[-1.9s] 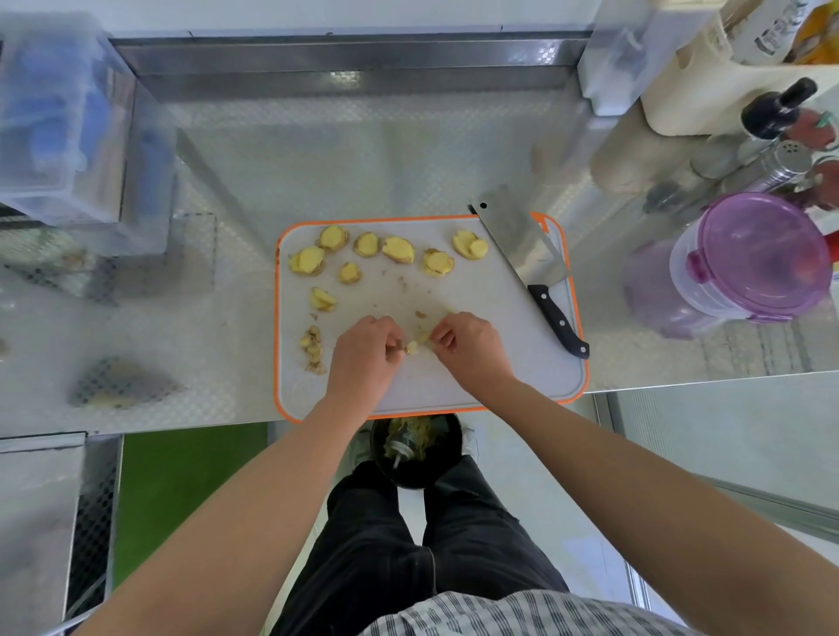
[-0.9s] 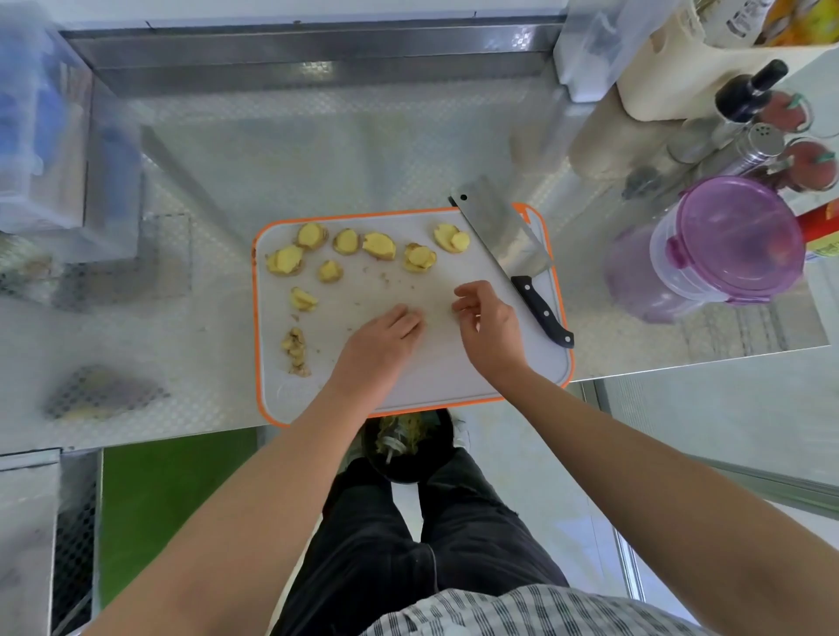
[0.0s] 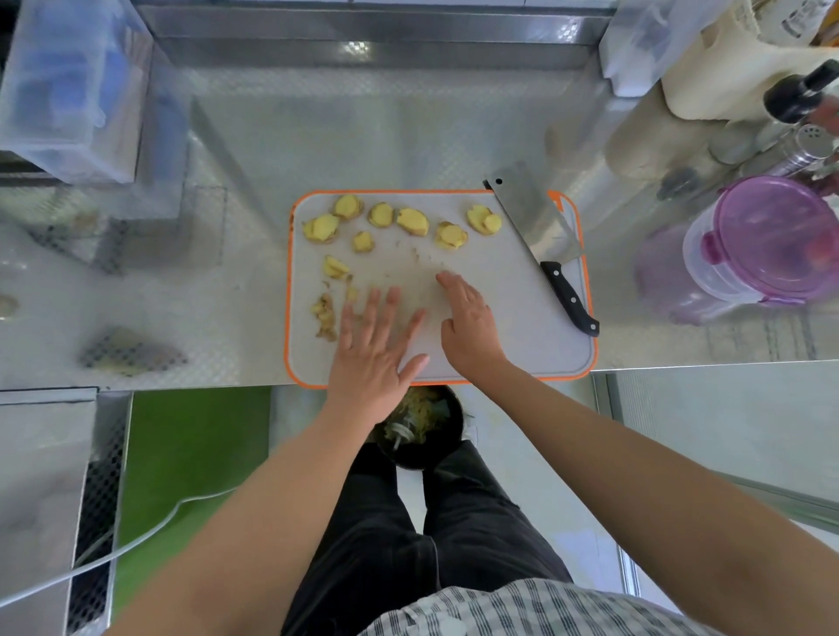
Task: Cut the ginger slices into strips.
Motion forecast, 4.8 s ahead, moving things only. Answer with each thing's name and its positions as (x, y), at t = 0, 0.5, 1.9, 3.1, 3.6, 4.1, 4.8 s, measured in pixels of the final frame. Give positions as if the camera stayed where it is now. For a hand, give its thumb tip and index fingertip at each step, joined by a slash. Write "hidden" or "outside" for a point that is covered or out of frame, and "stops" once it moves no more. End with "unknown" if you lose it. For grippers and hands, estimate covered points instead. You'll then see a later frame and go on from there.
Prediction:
cleaver with black handle: (540, 243) (540, 243) (540, 243) (540, 243) (540, 243) (539, 231) (540, 223)
left hand: (424, 349)/(413, 303) (377, 332)/(346, 286) (337, 331)/(317, 296) (348, 285)/(350, 281) (481, 232)/(472, 202) (485, 226)/(483, 213) (484, 226)/(477, 205)
right hand: (457, 320)/(440, 275) (457, 326)/(443, 280) (406, 312)/(403, 293) (419, 273)/(418, 274) (547, 257)/(542, 236) (553, 282)/(561, 254) (544, 264)/(556, 252)

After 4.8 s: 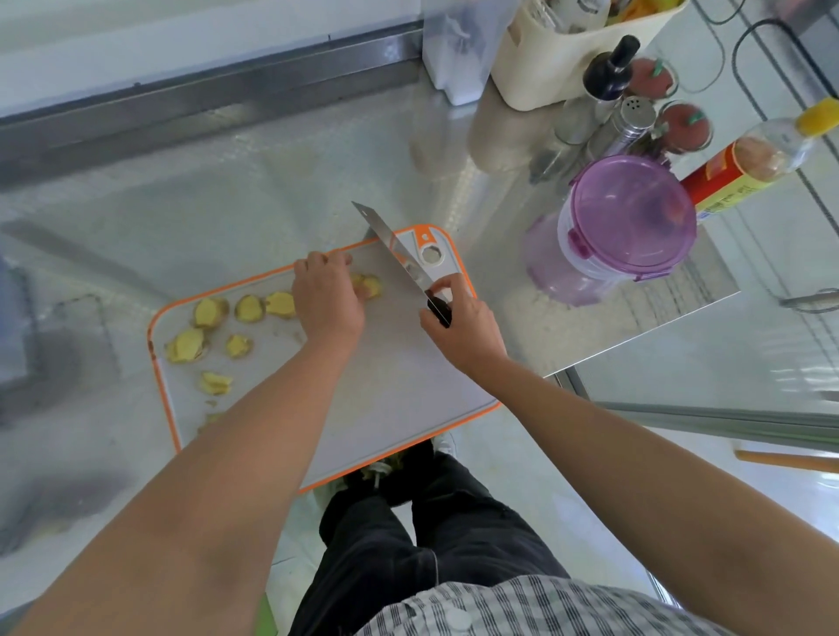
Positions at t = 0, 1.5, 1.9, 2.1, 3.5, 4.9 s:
cleaver with black handle: (413, 268) (397, 348) (401, 346) (403, 349) (409, 352) (395, 384)
stack of ginger slices: (367, 286) (378, 364) (380, 362) (382, 366) (382, 365) (381, 386)
left hand: (362, 285)/(348, 264) (363, 365)/(354, 356) (392, 368)/(366, 350) (388, 375)/(367, 356) (381, 377)/(380, 353) (373, 405)/(370, 399)
right hand: (428, 312)/(435, 295) (428, 368)/(424, 357) (432, 366)/(430, 359) (434, 370)/(433, 364) (439, 367)/(438, 363) (428, 404)/(432, 408)

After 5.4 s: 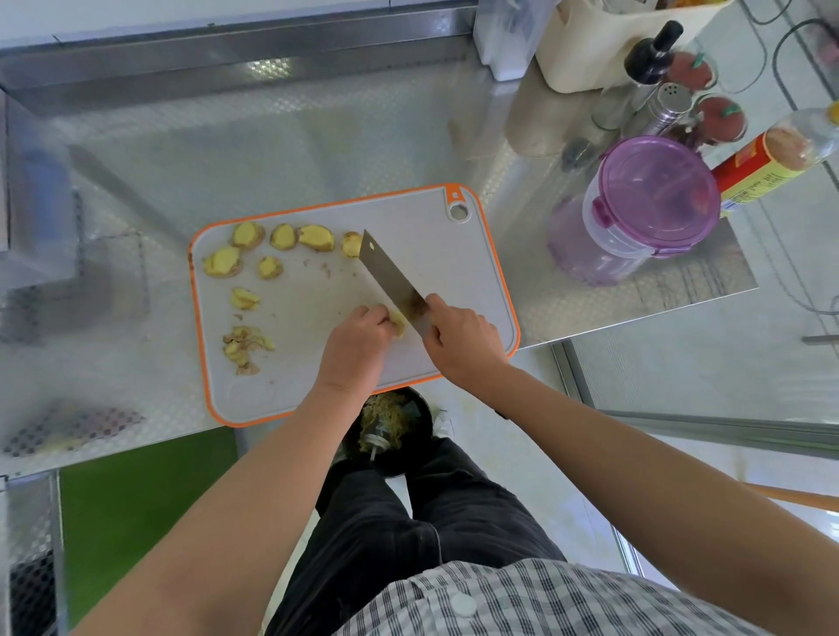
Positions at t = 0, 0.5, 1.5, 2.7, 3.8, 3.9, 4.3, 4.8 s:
cleaver with black handle: (412, 303) (409, 314) (397, 325) (389, 316) (383, 322) (379, 320) (386, 314) (375, 322)
stack of ginger slices: (397, 323) (395, 323) (384, 333) stops
right hand: (435, 324)/(433, 314) (438, 334)/(433, 324) (426, 343)/(421, 336) (416, 337)/(412, 326) (412, 344)/(407, 333) (410, 343)/(403, 333) (413, 336)/(411, 329) (410, 345)/(401, 335)

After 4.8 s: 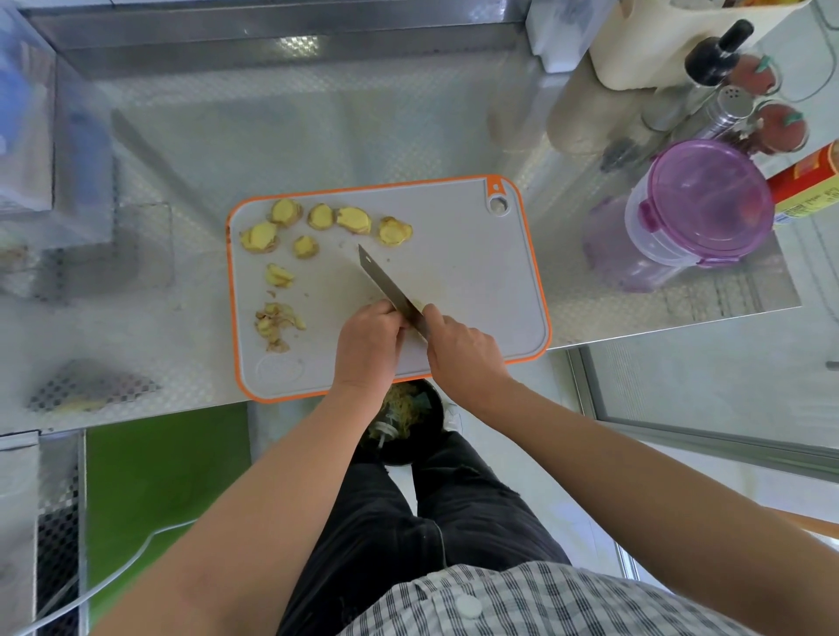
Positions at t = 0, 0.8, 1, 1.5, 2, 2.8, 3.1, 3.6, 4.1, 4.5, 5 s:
right hand: (442, 335)/(433, 325) (442, 334)/(435, 322) (435, 327)/(433, 319) (436, 334)/(428, 317) (436, 334)/(431, 320) (432, 336)/(426, 313) (426, 331)/(424, 311) (430, 335)/(421, 308) (424, 334)/(419, 310) (429, 335)/(423, 311) (429, 340)/(419, 321)

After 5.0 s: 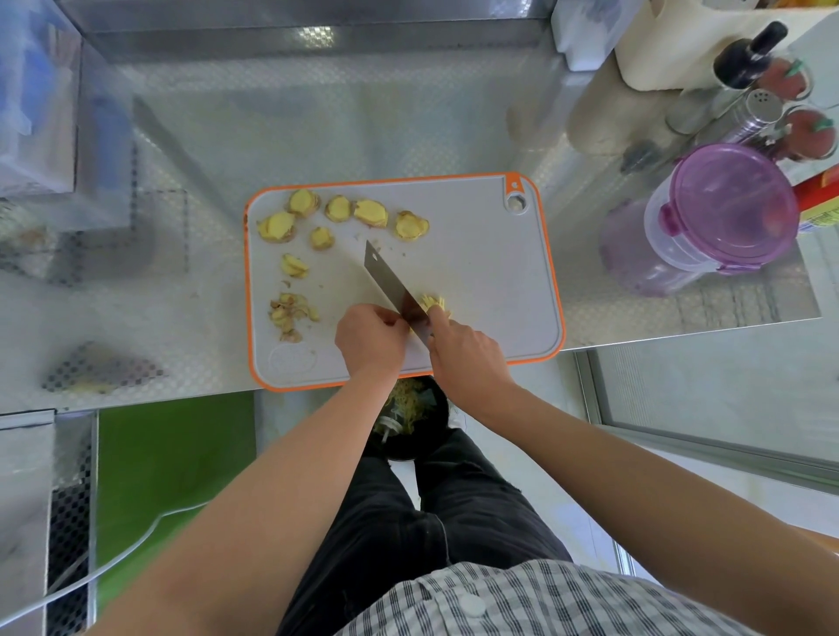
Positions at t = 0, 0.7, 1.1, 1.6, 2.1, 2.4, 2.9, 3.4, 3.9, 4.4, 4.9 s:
cleaver with black handle: (412, 309) (417, 329) (471, 302) (515, 268) (478, 241) (462, 258) (432, 301) (432, 305) (433, 309) stops
stack of ginger slices: (431, 306) (434, 308) (485, 290) (521, 287) (508, 270) stops
stack of ginger slices: (410, 226) (410, 226) (410, 226) (410, 226) (420, 252) (426, 267) (412, 314) (407, 319) (410, 318) (407, 320) (403, 320)
left hand: (397, 322)/(407, 320) (366, 309)/(367, 312) (429, 298)/(428, 287) (426, 266)/(423, 240) (420, 242)/(416, 223) (417, 281)/(413, 259) (421, 323)/(397, 296) (404, 328)/(394, 315) (402, 326)/(402, 317) (402, 310)/(404, 304) (398, 334)/(396, 311)
right hand: (442, 336)/(433, 317) (438, 346)/(439, 335) (492, 324)/(496, 319) (525, 288)/(529, 285) (492, 260)/(494, 256) (479, 275)/(480, 269) (455, 319)/(455, 315) (457, 324)/(458, 322) (454, 327)/(460, 327) (456, 325)/(461, 327) (456, 331)/(458, 328)

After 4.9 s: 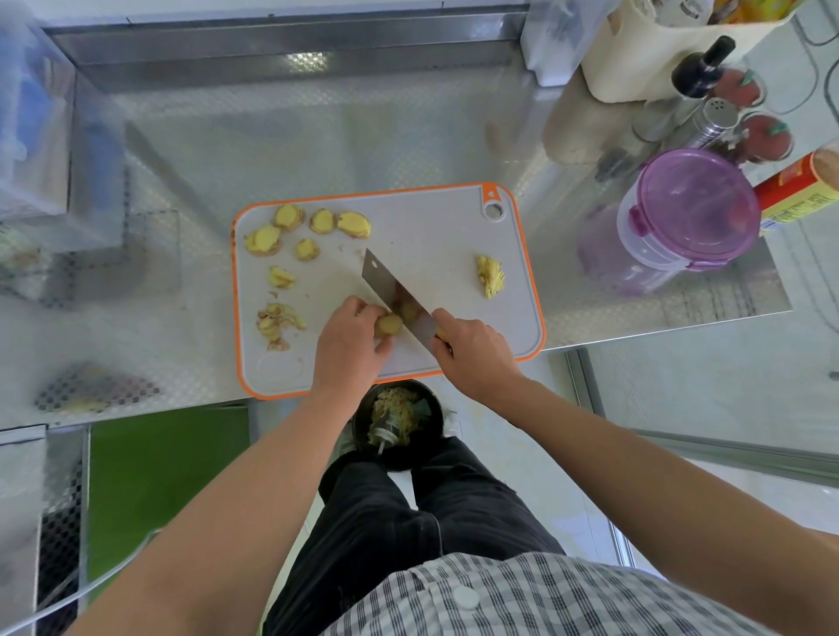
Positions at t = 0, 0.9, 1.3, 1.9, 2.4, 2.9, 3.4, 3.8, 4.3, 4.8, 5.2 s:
cleaver with black handle: (416, 316) (411, 321) (406, 315) (402, 321) (401, 308) (392, 314) stops
left hand: (383, 339)/(380, 317) (374, 350)/(382, 339) (365, 358)/(376, 344) (361, 360)/(374, 350) (365, 358)/(372, 353) (362, 361)/(371, 355) (364, 359)/(373, 352) (364, 359)/(376, 348) (369, 355)/(375, 350) stops
right hand: (438, 334)/(440, 331) (434, 338)/(434, 334) (431, 333)/(428, 328) (432, 341)/(423, 329) (423, 332)/(425, 330) (421, 338)/(415, 333) (422, 334)/(417, 325) (421, 335)/(416, 330) (417, 330)/(414, 326) (411, 331)/(415, 329) (417, 335)/(415, 329)

